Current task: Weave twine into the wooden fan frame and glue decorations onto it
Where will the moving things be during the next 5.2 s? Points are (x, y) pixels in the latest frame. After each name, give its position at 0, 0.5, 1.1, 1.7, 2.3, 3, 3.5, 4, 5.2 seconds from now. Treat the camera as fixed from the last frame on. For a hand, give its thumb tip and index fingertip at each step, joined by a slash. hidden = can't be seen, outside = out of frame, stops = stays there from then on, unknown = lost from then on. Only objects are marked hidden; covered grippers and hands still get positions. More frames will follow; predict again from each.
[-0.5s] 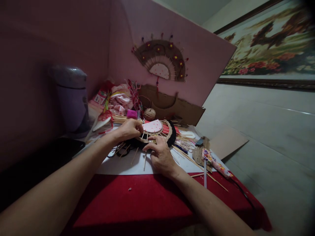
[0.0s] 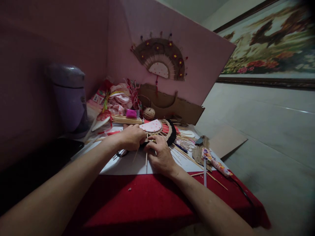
floral hot glue gun: (215, 161) (215, 161) (215, 161) (215, 161) (215, 161) (215, 161) (215, 161) (215, 161) (208, 151)
black twine: (122, 153) (122, 153) (122, 153) (124, 154) (125, 156) (125, 157) (126, 158) (126, 159) (125, 157)
left hand: (136, 143)/(141, 146) (138, 143)/(141, 146) (139, 143)/(140, 147) (140, 142)/(139, 147) (143, 146)/(142, 148) (142, 145)/(144, 148) (143, 147)/(143, 151) (146, 146)/(146, 149) (143, 147)/(143, 149)
right hand: (150, 151)/(144, 152) (151, 151)/(145, 151) (151, 151)/(146, 152) (153, 150)/(148, 152) (153, 149)/(150, 147) (151, 149)/(150, 149) (151, 148)/(150, 150) (151, 148)/(149, 150) (200, 146)/(209, 148)

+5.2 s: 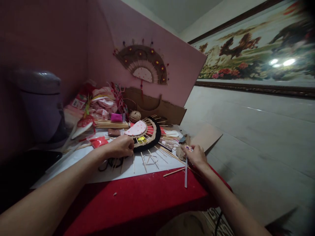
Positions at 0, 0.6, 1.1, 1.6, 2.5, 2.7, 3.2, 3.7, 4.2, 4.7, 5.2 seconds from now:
floral hot glue gun: (189, 149) (192, 153) (191, 152) (179, 152) (146, 150) stops
right hand: (182, 145)/(190, 146) (192, 160)/(192, 155) (196, 156)/(193, 152) unknown

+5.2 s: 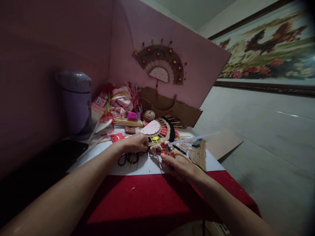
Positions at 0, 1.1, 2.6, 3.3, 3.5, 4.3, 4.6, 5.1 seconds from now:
floral hot glue gun: (162, 149) (163, 148) (167, 147) (214, 154) (209, 159) (209, 163) (212, 166) (212, 166)
right hand: (160, 154)/(166, 163) (161, 153)/(162, 162) (166, 150)/(165, 159) (214, 160)/(212, 156) (211, 165)/(207, 157) (210, 159)/(206, 153) (163, 152)/(158, 152) (154, 153)/(149, 149)

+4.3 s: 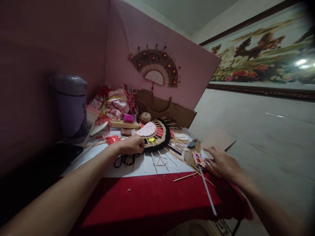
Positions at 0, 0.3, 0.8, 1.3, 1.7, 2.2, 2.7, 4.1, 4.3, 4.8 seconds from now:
right hand: (203, 159)/(200, 153) (158, 153)/(153, 154) (150, 154)/(144, 150) (151, 154)/(144, 152) (152, 154)/(144, 154) (153, 153)/(143, 151) (151, 154)/(143, 155) (152, 153)/(144, 152) stops

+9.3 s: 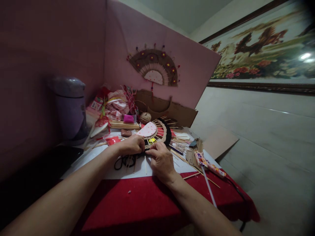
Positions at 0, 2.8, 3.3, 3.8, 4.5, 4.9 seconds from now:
right hand: (151, 153)/(144, 153) (155, 145)/(151, 142) (155, 144)/(151, 141) (164, 145)/(157, 140) (162, 143)/(157, 140) (157, 147)/(152, 146)

